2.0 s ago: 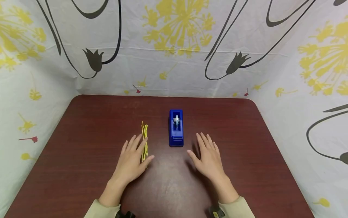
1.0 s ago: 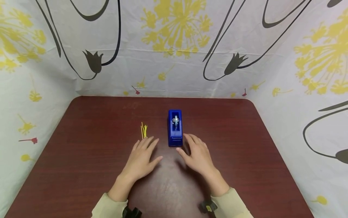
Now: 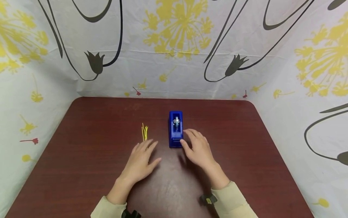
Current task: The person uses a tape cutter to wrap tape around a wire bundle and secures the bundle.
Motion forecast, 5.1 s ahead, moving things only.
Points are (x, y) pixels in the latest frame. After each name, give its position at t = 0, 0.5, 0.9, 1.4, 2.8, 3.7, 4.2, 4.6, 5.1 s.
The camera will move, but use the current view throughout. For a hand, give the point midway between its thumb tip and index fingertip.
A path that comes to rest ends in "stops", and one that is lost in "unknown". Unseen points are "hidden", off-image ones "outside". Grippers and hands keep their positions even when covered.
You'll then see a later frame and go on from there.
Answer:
left hand: (162, 150) (164, 151) (163, 151) (162, 153) (160, 155) (159, 153) (162, 151) (167, 148) (173, 148)
right hand: (185, 136) (180, 138) (178, 137) (180, 134) (178, 136) (183, 132) (184, 133) (184, 133) (183, 140)

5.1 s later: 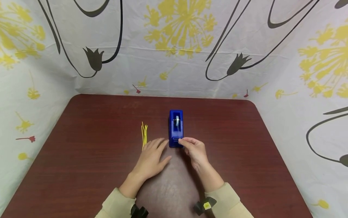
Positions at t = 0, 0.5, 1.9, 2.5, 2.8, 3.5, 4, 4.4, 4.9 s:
left hand: (173, 148) (175, 145) (177, 139) stops
right hand: (183, 140) (182, 143) (180, 144) (181, 147) (181, 147) (181, 147) (182, 147) (182, 149) (182, 150)

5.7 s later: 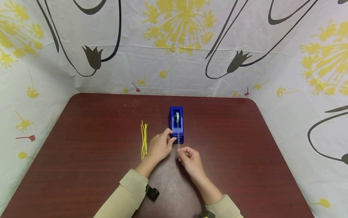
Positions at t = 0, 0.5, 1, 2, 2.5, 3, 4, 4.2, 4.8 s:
right hand: (181, 152) (182, 153) (182, 153) (182, 156) (182, 158) (182, 159) (181, 162) stops

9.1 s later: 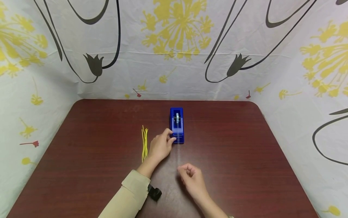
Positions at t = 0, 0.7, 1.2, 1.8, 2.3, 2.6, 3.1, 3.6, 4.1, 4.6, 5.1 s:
left hand: (177, 136) (178, 136) (177, 136) (177, 136) (177, 136) (177, 136) (163, 140) (151, 149) (145, 152) (141, 153) (140, 150)
right hand: (181, 170) (181, 171) (181, 174) (182, 175) (181, 178) (181, 178) (181, 172) (184, 166) (185, 163) stops

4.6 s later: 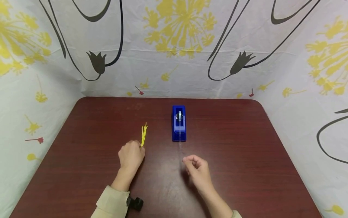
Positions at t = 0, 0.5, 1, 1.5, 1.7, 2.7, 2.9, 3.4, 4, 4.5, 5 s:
yellow wire bundle: (142, 144) (143, 141) (142, 141) (140, 141) (143, 141) (151, 146) (154, 148) (162, 151) (170, 153) (173, 153) (176, 155)
strip of clear tape: (181, 146) (180, 146) (181, 146) (181, 146) (181, 146) (186, 141) (185, 141) (183, 142) (180, 146) (178, 147) (179, 149)
left hand: (144, 150) (142, 148) (142, 148) (141, 149) (144, 149) (154, 152) (157, 154) (164, 158) (171, 159) (173, 160) (174, 162)
right hand: (187, 161) (186, 161) (187, 160) (187, 160) (186, 160) (196, 152) (195, 153) (189, 157) (182, 160) (177, 165) (178, 166)

